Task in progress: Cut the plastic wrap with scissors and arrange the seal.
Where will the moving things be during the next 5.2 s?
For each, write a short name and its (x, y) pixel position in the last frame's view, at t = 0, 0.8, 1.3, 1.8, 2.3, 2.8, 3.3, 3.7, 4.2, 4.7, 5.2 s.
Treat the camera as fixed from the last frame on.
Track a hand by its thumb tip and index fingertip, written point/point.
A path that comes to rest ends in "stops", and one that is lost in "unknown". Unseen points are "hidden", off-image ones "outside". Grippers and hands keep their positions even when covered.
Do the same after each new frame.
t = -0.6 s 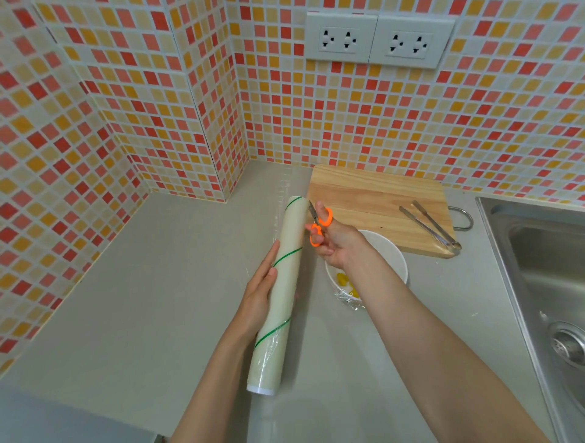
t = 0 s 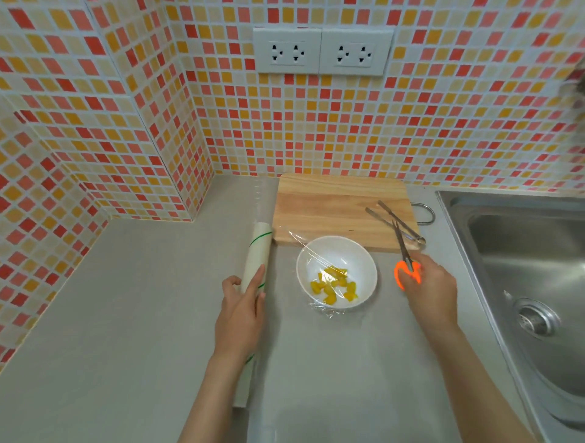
orange-handled scissors: (406, 258) (402, 292) (425, 300) stops
white bowl of yellow fruit pieces: (336, 272) (339, 272) (343, 272) (342, 292) (339, 294) (342, 302) (348, 305) (353, 304) (356, 301) (348, 291) (347, 284)
clear plastic wrap sheet: (331, 272) (331, 272) (344, 267) (345, 283) (342, 285) (344, 295) (351, 298) (355, 299) (358, 296) (351, 288) (349, 280)
left hand: (261, 289)/(263, 263) (310, 272)/(282, 257) (301, 243)/(305, 241) (311, 236)/(309, 238) (311, 241)/(309, 239) (325, 257)/(319, 238) (317, 264)/(320, 246) (325, 277)/(313, 247) (315, 265)/(309, 247) (305, 274)/(308, 257) (293, 284)/(285, 266)
right hand: (403, 270)/(405, 262) (411, 308)/(408, 302) (383, 279)/(384, 255) (364, 237)/(364, 248) (362, 249)/(355, 255) (346, 266)/(345, 265) (349, 258)/(353, 264) (359, 266)/(365, 274) (395, 254)/(373, 245) (403, 267)/(384, 257) (399, 264)/(386, 251)

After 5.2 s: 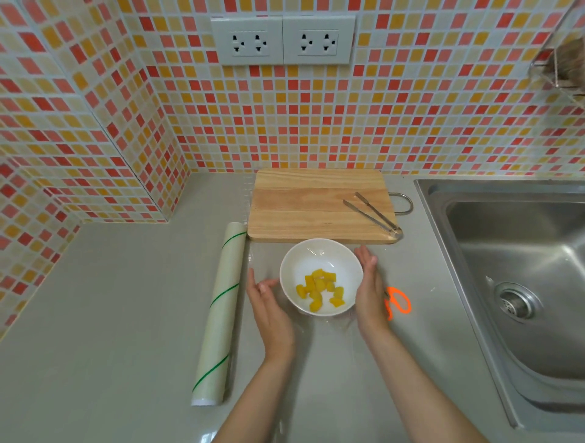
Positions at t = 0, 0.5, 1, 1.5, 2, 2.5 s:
white bowl of yellow fruit pieces: (322, 278) (319, 274) (315, 273) stops
clear plastic wrap sheet: (322, 274) (319, 270) (315, 269) stops
left hand: (263, 282)/(255, 263) (274, 243)/(299, 238) (272, 263)/(277, 249) (262, 246)/(272, 241) (272, 242)/(295, 238) (272, 248)/(290, 237)
right hand: (371, 256)/(360, 243) (370, 242)/(355, 226) (370, 257)/(356, 244) (373, 238)/(355, 226) (352, 236)/(330, 232) (351, 236)/(327, 231)

